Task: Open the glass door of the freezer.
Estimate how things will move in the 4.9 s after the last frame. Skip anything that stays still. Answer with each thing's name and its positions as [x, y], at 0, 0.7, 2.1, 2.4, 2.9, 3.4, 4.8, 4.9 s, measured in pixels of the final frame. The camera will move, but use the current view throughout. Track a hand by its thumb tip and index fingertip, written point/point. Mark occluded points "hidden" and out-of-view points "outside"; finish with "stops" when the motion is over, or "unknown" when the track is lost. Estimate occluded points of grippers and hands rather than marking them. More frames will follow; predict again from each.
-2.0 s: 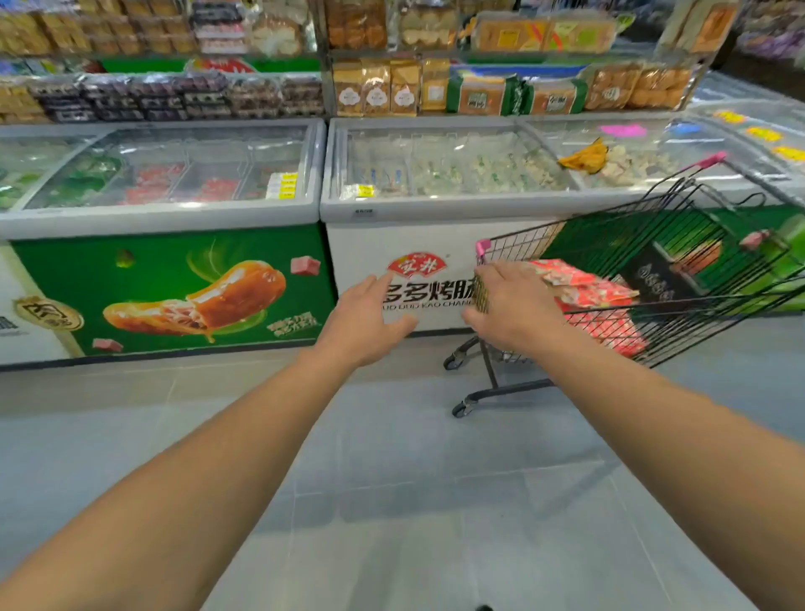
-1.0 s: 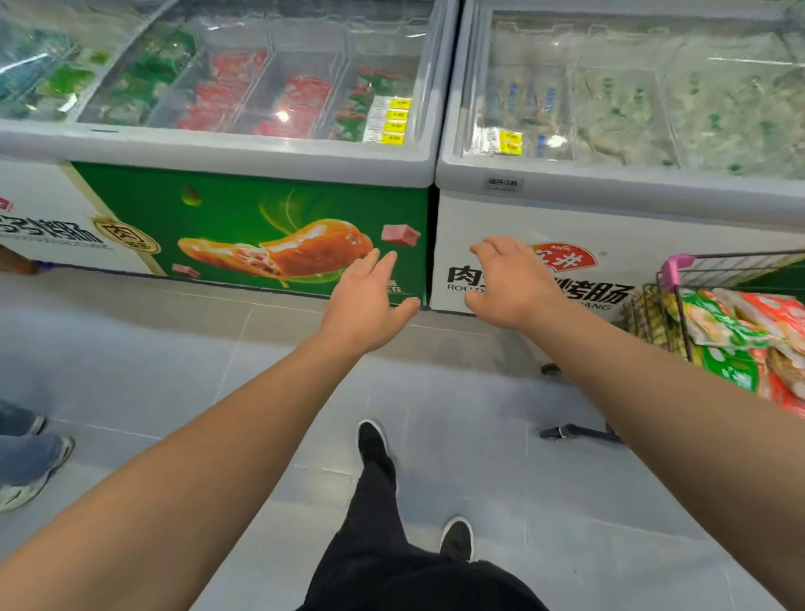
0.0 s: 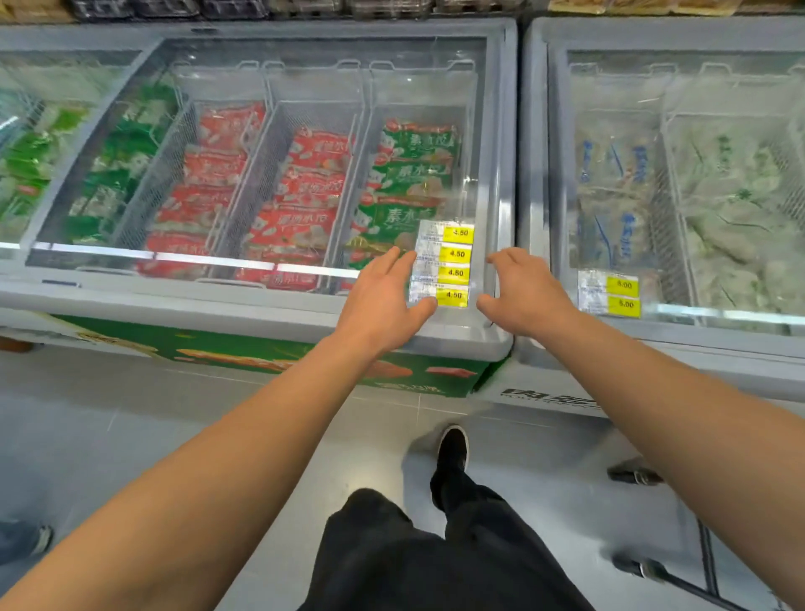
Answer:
sliding glass freezer door: [283, 164] [311, 172] [296, 150] [283, 156] [241, 143] [186, 140] [33, 132] [21, 131]
left hand: [433, 296]/[408, 248] [466, 228]/[482, 201] [435, 222]/[449, 217] [434, 222]/[441, 221] [374, 220]/[392, 219] [317, 220]/[337, 212] [162, 212]/[189, 202] [150, 211]/[176, 201]
right hand: [478, 295]/[490, 253] [483, 265]/[495, 254] [423, 283]/[443, 250] [409, 285]/[438, 248] [347, 278]/[384, 247] [276, 300]/[318, 255] [129, 285]/[167, 248] [117, 286]/[155, 248]

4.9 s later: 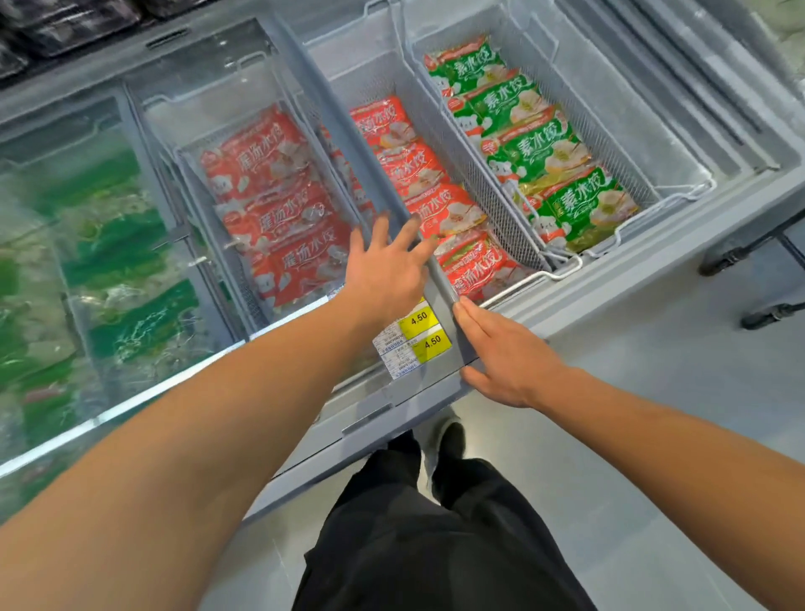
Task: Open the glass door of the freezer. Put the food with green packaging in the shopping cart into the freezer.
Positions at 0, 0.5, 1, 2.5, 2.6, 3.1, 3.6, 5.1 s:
sliding glass freezer door: [201, 265] [45, 373] outside [277, 320] [277, 320] hidden hidden hidden
black wire shopping cart: [774, 258] [774, 258] [774, 258] [774, 258] [774, 258] [774, 258] [774, 258] outside
left hand: [420, 264]/[429, 236] [323, 320]/[329, 293] [257, 360]/[257, 326] [678, 276]/[652, 249] [727, 266]/[703, 238] outside outside outside
right hand: [457, 367]/[455, 301] [381, 414]/[356, 354] [303, 456]/[276, 394] [711, 323]/[723, 294] [761, 309]/[772, 286] outside outside outside

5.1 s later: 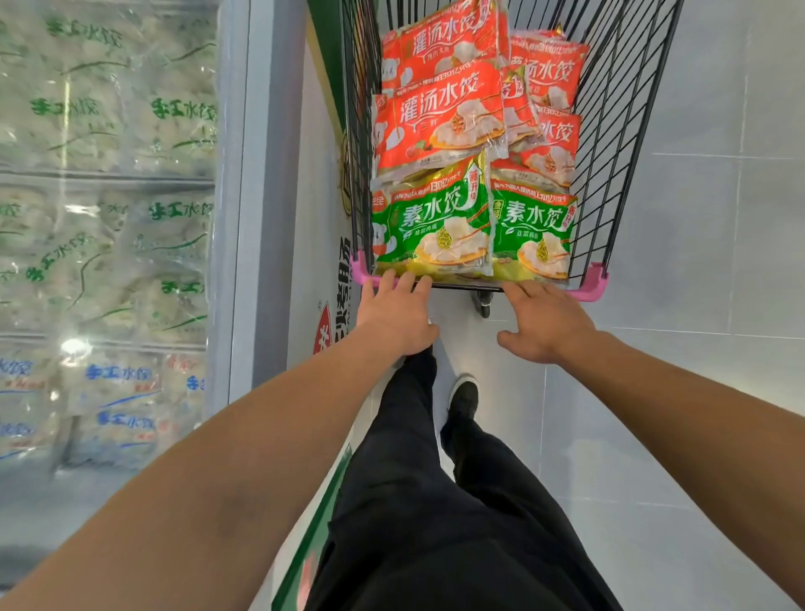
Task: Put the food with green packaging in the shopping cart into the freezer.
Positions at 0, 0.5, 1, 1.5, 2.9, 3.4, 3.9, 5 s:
black wire shopping cart: [503, 139] [488, 227] [474, 341] [459, 437] outside outside stops
green dumpling bag: [434, 220] [434, 220] [434, 220] [434, 220] [434, 220] [425, 484] [459, 500] [384, 541]
left hand: [438, 323]/[427, 272] [426, 361]/[406, 305] [412, 482]/[404, 409] [422, 587]/[398, 512] outside outside/[374, 603] [398, 592]/[388, 565] outside
right hand: [496, 334]/[505, 280] [489, 388]/[489, 323] [485, 499]/[489, 425] [478, 602]/[479, 530] outside [456, 593]/[464, 592] [521, 593]/[517, 595] outside

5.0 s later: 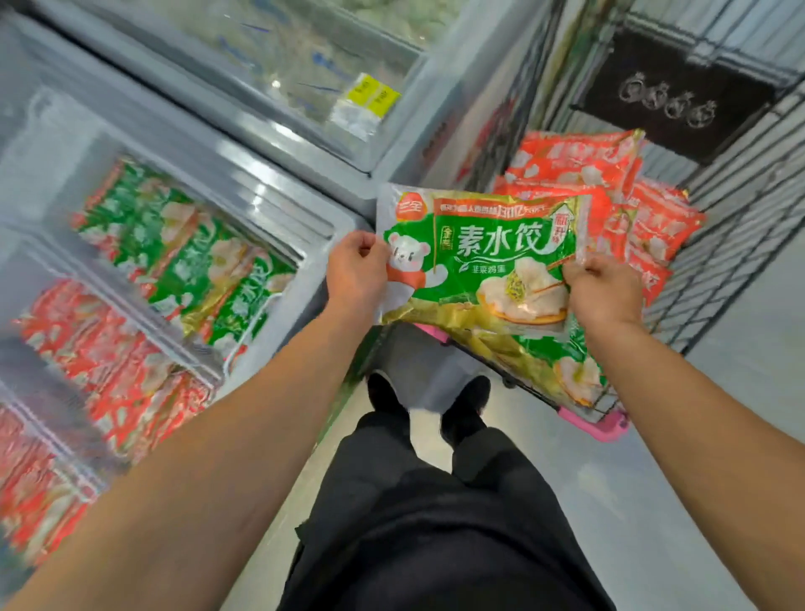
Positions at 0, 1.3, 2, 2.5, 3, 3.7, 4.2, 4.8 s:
green dumpling bag: [481, 258] [205, 301] [246, 312] [233, 315] [234, 304] stops
green dumpling bag: [566, 365] [566, 365] [566, 365] [566, 365] [566, 365] [566, 365] [548, 333] [513, 314]
left hand: [383, 247]/[387, 254] [132, 359]/[129, 357] [182, 355]/[194, 357] [170, 350]/[173, 347] [219, 318]/[226, 307] [489, 305]/[484, 300] [510, 297]/[500, 286] [454, 278]/[457, 278]
right hand: [570, 262]/[566, 281] [195, 245]/[203, 244] [259, 267]/[260, 276] [224, 286]/[248, 275] [275, 294]/[271, 284] [586, 349]/[591, 338] [581, 352]/[585, 339] [575, 344]/[589, 335]

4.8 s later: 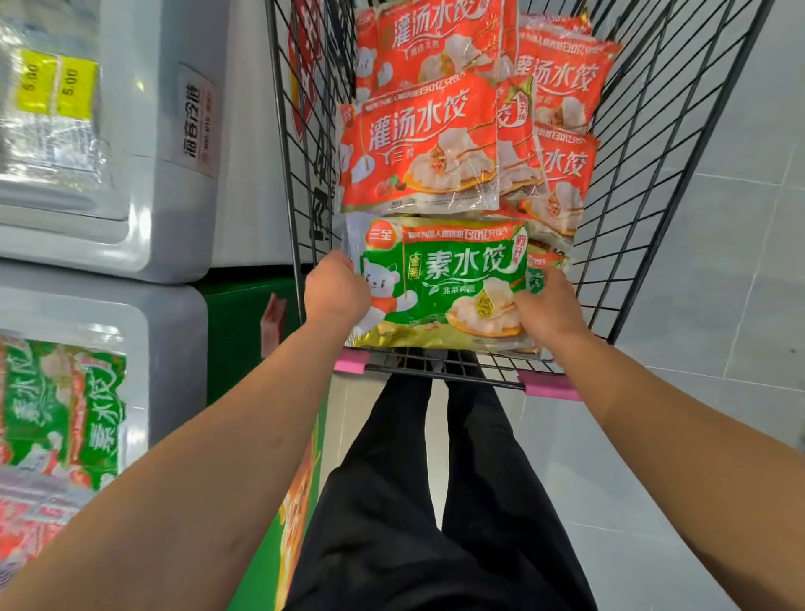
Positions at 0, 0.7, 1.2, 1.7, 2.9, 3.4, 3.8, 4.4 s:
green dumpling bag: [438, 280] [452, 278] [364, 355] [115, 544] [7, 412] [25, 403] [37, 408] [37, 408]
left hand: [346, 278]/[350, 276] [351, 277]/[354, 288] [227, 446]/[237, 459] outside outside outside outside [80, 552]/[84, 551]
right hand: [520, 292]/[532, 268] [560, 268]/[547, 274] [487, 321]/[471, 339] [85, 530]/[93, 555] outside outside outside [227, 464]/[229, 431]

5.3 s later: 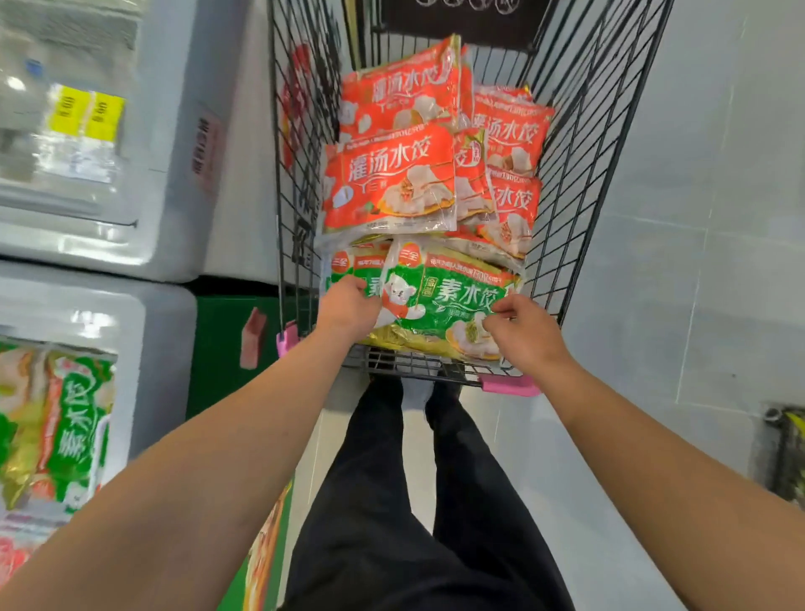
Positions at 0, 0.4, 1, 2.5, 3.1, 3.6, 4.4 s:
green dumpling bag: [447, 299] [432, 295] [418, 298] outside outside outside outside
left hand: [375, 294]/[364, 280] [364, 289]/[364, 293] [342, 297]/[343, 295] outside outside outside outside
right hand: [488, 317]/[490, 306] [478, 314]/[488, 304] [495, 298]/[484, 300] outside outside outside outside

